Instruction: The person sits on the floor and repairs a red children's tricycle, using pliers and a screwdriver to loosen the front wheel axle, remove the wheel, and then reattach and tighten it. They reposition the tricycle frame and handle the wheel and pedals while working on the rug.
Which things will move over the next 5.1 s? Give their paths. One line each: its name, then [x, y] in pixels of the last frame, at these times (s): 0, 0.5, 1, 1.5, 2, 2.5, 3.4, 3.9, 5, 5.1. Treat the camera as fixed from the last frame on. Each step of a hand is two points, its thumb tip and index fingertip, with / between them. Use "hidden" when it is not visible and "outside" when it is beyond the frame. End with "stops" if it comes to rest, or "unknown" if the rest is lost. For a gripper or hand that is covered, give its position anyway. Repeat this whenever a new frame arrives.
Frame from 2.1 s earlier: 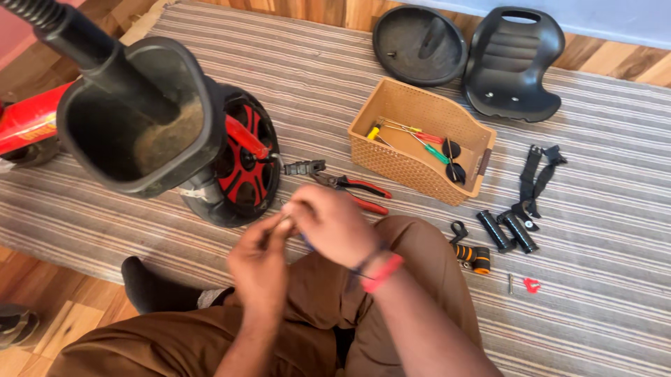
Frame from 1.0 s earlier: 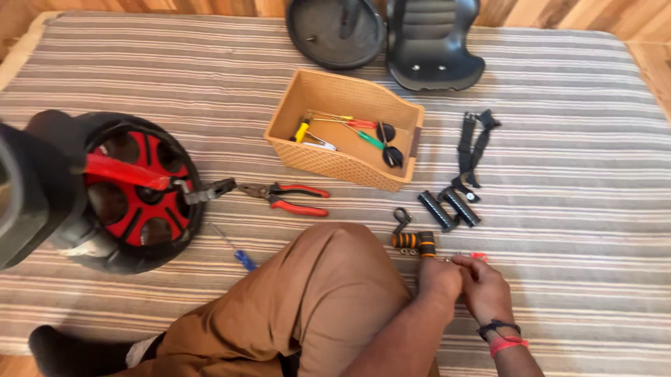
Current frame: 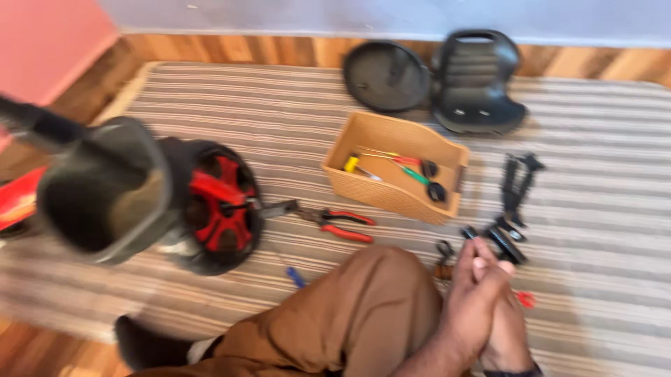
red tricycle frame with handlebar and black basket: [89, 188] [89, 188] [73, 183] [62, 187] [37, 204] [26, 207] [23, 216] [14, 232] outside outside
black and red front wheel with pedals: [218, 207] [218, 207] [198, 207] [210, 202] [213, 213] [217, 216] [220, 204] [222, 209] [220, 218] [222, 219]
left hand: [502, 268]/[483, 247] [317, 224]/[287, 197] [194, 241]/[124, 247] [190, 243]/[177, 230] [184, 269]/[164, 246] [186, 275]/[172, 256] [213, 218]/[182, 214] [165, 233]/[174, 227] [160, 229]/[159, 230] [182, 236]/[183, 237]
right hand: [493, 265]/[469, 248] [296, 224]/[297, 192] [232, 214]/[222, 176] [238, 221]/[238, 185] [239, 261]/[238, 237] [232, 282]/[225, 269] [237, 244]/[229, 255] [226, 227]/[204, 245] [219, 243]/[210, 257] [222, 244]/[212, 258]

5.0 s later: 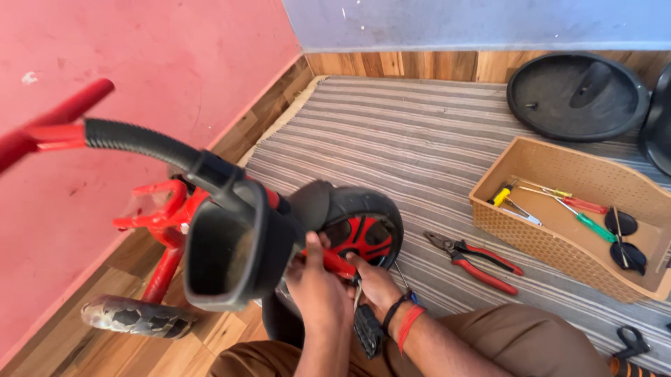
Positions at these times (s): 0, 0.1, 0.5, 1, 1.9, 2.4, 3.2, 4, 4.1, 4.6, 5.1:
red tricycle frame with handlebar and black basket: [204, 215] [206, 213] [215, 213] [175, 222] [239, 208] [221, 211] [213, 214] [148, 174] [151, 176] [204, 196] [247, 219]
black and red front wheel with pedals: [356, 236] [357, 236] [355, 239] [349, 244] [338, 238] [331, 248] [331, 254] [366, 251] [367, 231] [404, 194] [446, 162]
left hand: [310, 240]/[308, 238] [324, 248]/[324, 247] [307, 293]/[293, 291] [259, 157]/[192, 148] [129, 99]/[164, 127] [130, 108]/[131, 123] [112, 113]/[110, 135] [20, 63]/[38, 94] outside/[35, 93] [121, 94]/[123, 111] [300, 160]/[298, 175]
right hand: [349, 255]/[339, 266] [351, 257]/[340, 267] [355, 254]/[337, 267] [349, 256]/[334, 274] [348, 250]/[334, 266] [343, 257]/[325, 279] [334, 271]/[323, 286] [365, 268]/[355, 281] [368, 252]/[357, 267] [402, 218]/[392, 231] [447, 193]/[435, 209]

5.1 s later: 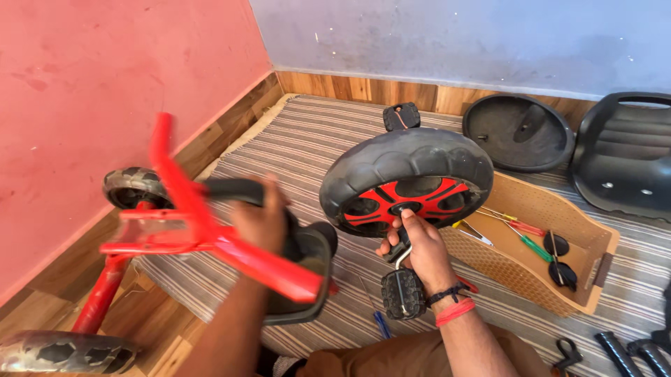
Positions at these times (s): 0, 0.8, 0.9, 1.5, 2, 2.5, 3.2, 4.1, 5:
red tricycle frame with handlebar and black basket: [215, 236] [253, 255] stops
black and red front wheel with pedals: [407, 183] [435, 150] [432, 132] [464, 65] [404, 57] outside [403, 54] [392, 102] [424, 117]
left hand: [269, 177]/[267, 191] [159, 224]/[152, 210] [197, 176]/[181, 155] [482, 97]/[416, 10] [357, 85]/[363, 76] [422, 51]/[447, 32] [377, 70]/[347, 33] [434, 97]/[391, 70] [462, 113]/[428, 102]
right hand: [407, 212]/[396, 226] [458, 190]/[449, 207] [464, 173]/[461, 191] [536, 109]/[556, 96] [538, 56]/[546, 36] [463, 29]/outside [511, 105]/[598, 25] [447, 130]/[458, 112] [418, 143]/[459, 122]

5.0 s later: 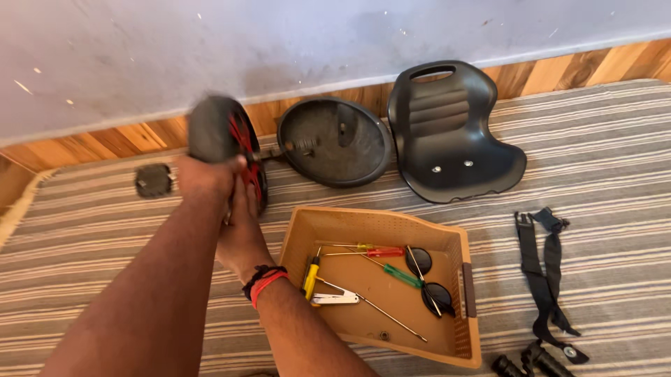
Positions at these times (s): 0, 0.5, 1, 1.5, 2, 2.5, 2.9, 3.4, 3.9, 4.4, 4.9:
black and red front wheel with pedals: [225, 152] [241, 143] [273, 169] [259, 170] stops
left hand: [242, 157]/[195, 154] [263, 171]/[205, 170] [264, 198]/[230, 194] outside/[247, 278] unknown
right hand: [196, 222]/[243, 170] [201, 227]/[255, 172] [224, 242]/[279, 192] [228, 376]/[281, 279] outside unknown

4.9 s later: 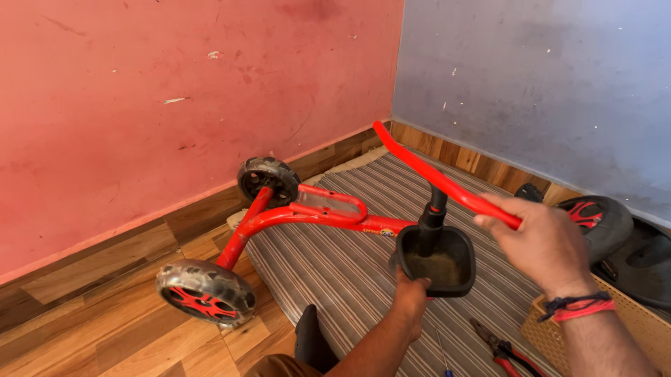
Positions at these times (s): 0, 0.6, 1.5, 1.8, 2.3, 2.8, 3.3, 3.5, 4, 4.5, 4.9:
red tricycle frame with handlebar and black basket: [377, 225] [376, 226] [395, 227] [397, 226] [397, 225] stops
left hand: [426, 283]/[401, 267] [354, 284]/[354, 273] [354, 262]/[352, 255] [355, 263]/[352, 257] [357, 266]/[355, 262] [352, 259]/[353, 253] [352, 274]/[344, 249] [351, 286]/[343, 258] [302, 324]/[301, 299] [207, 319]/[166, 300] [230, 303]/[192, 271]
right hand: [477, 218]/[486, 195] [484, 226]/[507, 183] [470, 286]/[464, 267] [446, 273]/[445, 255] [467, 255]/[473, 231] [460, 236]/[465, 218] [401, 275]/[423, 250] [403, 291]/[412, 265] [385, 298]/[378, 280] [366, 321]/[363, 303] [364, 328]/[358, 305]

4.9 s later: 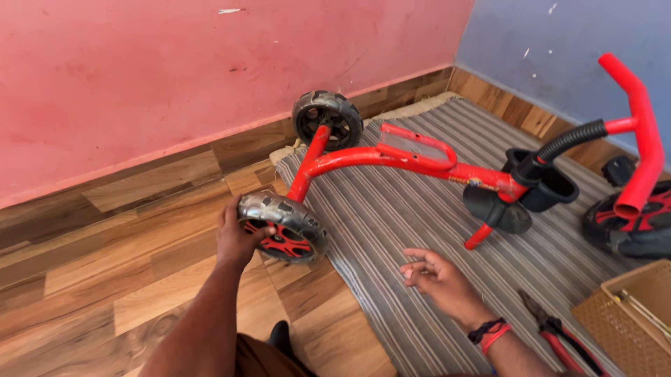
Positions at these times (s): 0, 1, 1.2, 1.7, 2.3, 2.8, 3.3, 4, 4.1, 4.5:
red tricycle frame with handlebar and black basket: [461, 174] [511, 161] [506, 163] [521, 163] [504, 174] [499, 133] [511, 136] [550, 161] stops
left hand: [273, 233]/[238, 198] [318, 210]/[306, 204] [330, 222]/[315, 213] [335, 237]/[322, 226] [327, 252]/[311, 235] [408, 269]/[375, 245] [421, 276]/[393, 248] [548, 363]/[546, 321] outside/[549, 342] [512, 353]/[504, 323]
right hand: [410, 275]/[404, 253] [388, 217]/[402, 182] [399, 246]/[406, 211] [431, 247]/[431, 213] [539, 167]/[521, 170] [527, 125]/[510, 128] [481, 229]/[472, 222] [580, 322]/[579, 308] [585, 328]/[583, 325] [557, 376]/[570, 345]

